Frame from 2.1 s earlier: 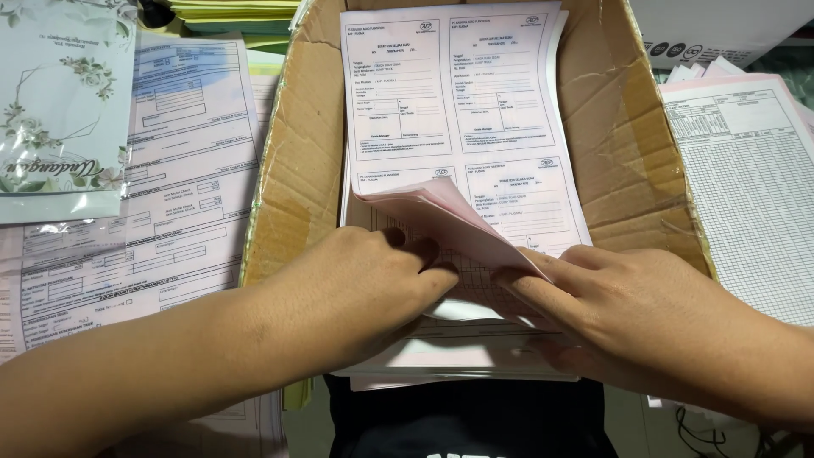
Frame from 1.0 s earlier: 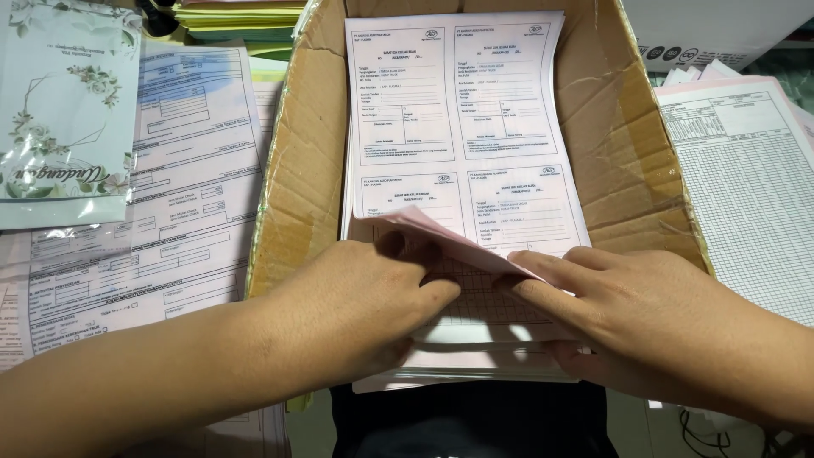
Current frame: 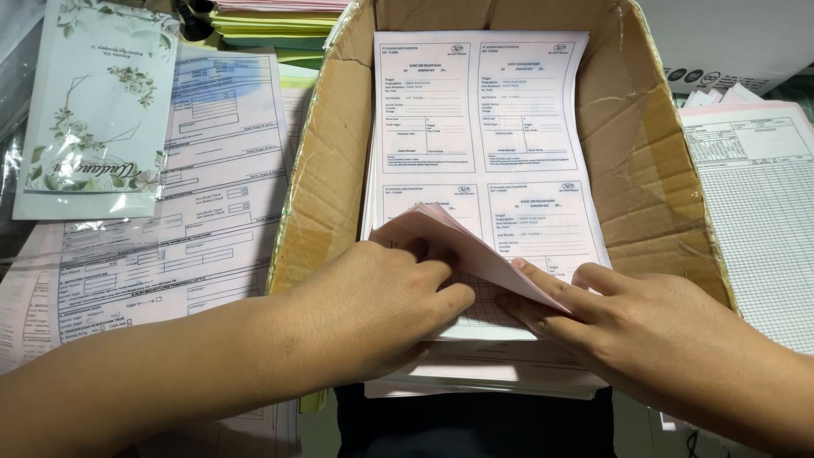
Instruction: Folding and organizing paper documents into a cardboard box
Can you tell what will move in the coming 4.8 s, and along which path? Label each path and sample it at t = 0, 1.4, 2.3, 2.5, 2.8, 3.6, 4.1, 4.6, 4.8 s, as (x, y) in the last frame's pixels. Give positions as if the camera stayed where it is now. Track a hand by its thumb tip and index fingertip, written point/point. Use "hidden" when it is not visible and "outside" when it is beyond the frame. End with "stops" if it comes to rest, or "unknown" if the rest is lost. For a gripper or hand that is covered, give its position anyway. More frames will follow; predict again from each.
sheaf of pink printed forms: (481, 191) (481, 190) (501, 167) (499, 168) (501, 163) (501, 169) stops
left hand: (427, 322)/(434, 308) (432, 357)/(439, 304) (420, 206)/(440, 201) (426, 203)/(449, 191) (411, 192)/(449, 184) (437, 194)/(426, 182) (444, 201)/(398, 184) (428, 194)/(424, 186) (427, 193)/(427, 186)
right hand: (593, 336)/(539, 312) (598, 337)/(539, 308) (607, 282)/(587, 244) (604, 285)/(579, 245) (605, 276)/(582, 239) (601, 284)/(570, 238) stops

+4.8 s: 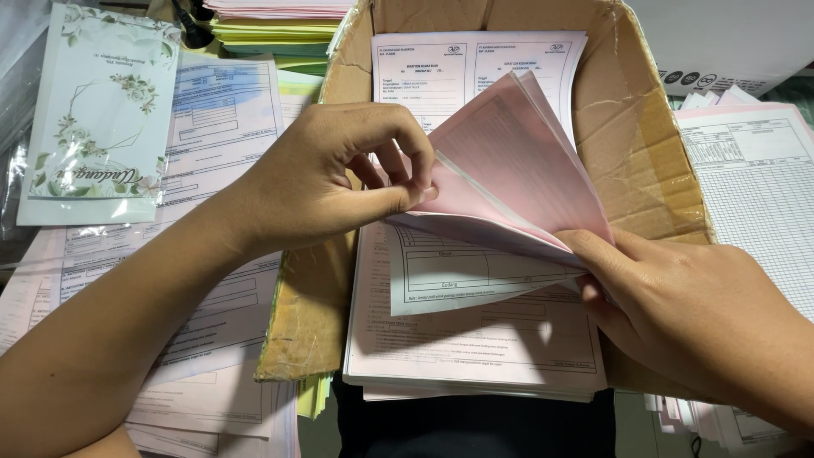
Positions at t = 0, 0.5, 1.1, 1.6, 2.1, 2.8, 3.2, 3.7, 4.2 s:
sheaf of pink printed forms: (493, 172) (493, 172) (523, 128) (489, 161) (480, 172) (486, 167) (484, 188) (521, 150) (536, 42)
left hand: (421, 196)/(419, 189) (419, 196)/(420, 187) (475, 193)/(473, 143) (494, 233)/(520, 235) (409, 320)/(418, 327) (454, 246)/(449, 134) (430, 204)/(430, 175) (438, 193)/(421, 83) (402, 29)/outside
right hand: (592, 287)/(567, 242) (588, 293)/(569, 242) (612, 246)/(596, 193) (597, 267)/(571, 174) (591, 258)/(561, 227) (581, 260)/(558, 216) (580, 263)/(562, 180) (640, 228)/(639, 177) (720, 91)/(730, 37)

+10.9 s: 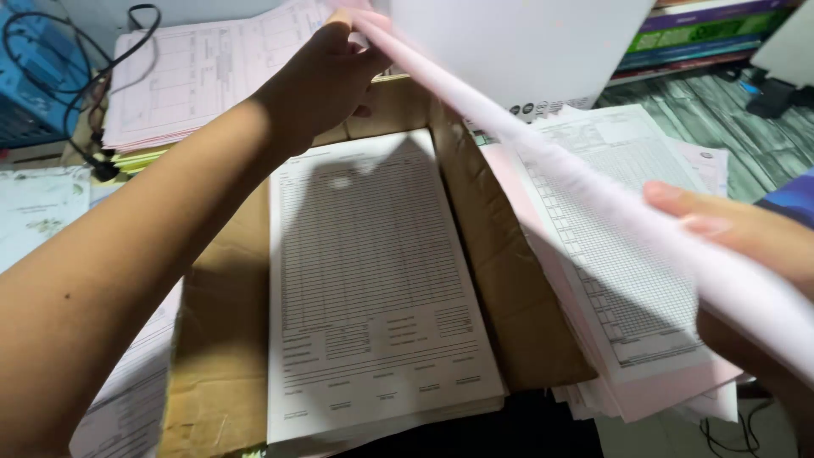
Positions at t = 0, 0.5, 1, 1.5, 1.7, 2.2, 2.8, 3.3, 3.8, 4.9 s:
sheaf of pink printed forms: (572, 178) (360, 250) (347, 277) (339, 271) (341, 272) (325, 278) (325, 276) (326, 272) (331, 270) (336, 268)
left hand: (395, 49)/(394, 43) (252, 124)/(265, 136) (290, 156)/(291, 148) (331, 398)/(355, 350) (282, 428)/(338, 371) (365, 423)/(357, 455) (349, 382)/(327, 388) (343, 364)/(323, 366) (339, 340)/(321, 347) (328, 406)/(309, 413)
right hand: (679, 231)/(651, 192) (394, 392)/(361, 363) (424, 389)/(380, 372) (475, 361)/(405, 327) (464, 371)/(403, 343) (420, 346)/(382, 369) (405, 344)/(384, 357) (401, 335)/(386, 331) (398, 345)/(401, 338) (434, 330)/(395, 352)

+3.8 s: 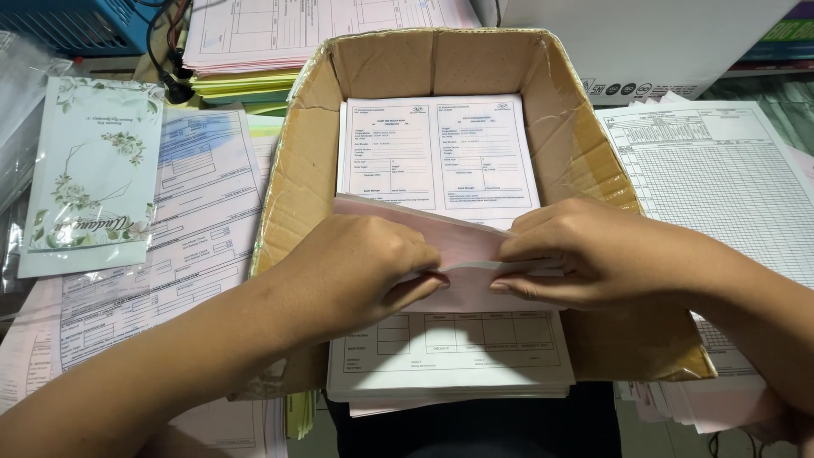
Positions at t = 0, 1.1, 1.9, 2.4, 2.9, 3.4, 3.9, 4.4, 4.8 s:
sheaf of pink printed forms: (441, 210) (442, 210) (440, 205) (441, 205) (440, 203) (445, 184) (446, 191) (443, 201) (444, 200)
left hand: (437, 281)/(416, 284) (420, 341)/(397, 344) (440, 279)/(440, 285) (444, 274)/(441, 273) (428, 256)/(465, 236) (442, 217)/(340, 62) (400, 196)/(423, 144) (411, 397)/(423, 345) (428, 310)/(429, 306)
right hand: (503, 294)/(503, 289) (535, 288)/(489, 303) (517, 282)/(505, 290) (507, 298)/(503, 284) (516, 281)/(465, 179) (526, 208)/(515, 173) (510, 230)/(494, 177) (515, 282)/(475, 273) (523, 299)/(486, 282)

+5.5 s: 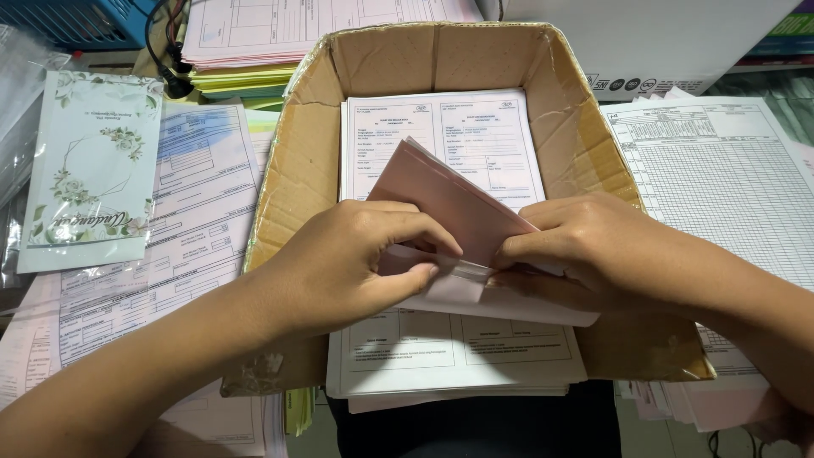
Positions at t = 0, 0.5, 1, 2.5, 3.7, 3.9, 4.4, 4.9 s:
left hand: (433, 271)/(455, 256) (433, 267)/(460, 260) (430, 270)/(457, 259) (441, 266)/(400, 253) (412, 402)/(417, 347) (404, 385)/(388, 370) (430, 289)/(430, 289) (438, 280)/(450, 266)
right hand: (522, 273)/(498, 265) (500, 275)/(521, 278) (498, 276)/(525, 277) (506, 277)/(473, 244) (515, 271)/(492, 269) (513, 273)/(496, 270) (506, 308)/(489, 284) (508, 280)/(503, 270)

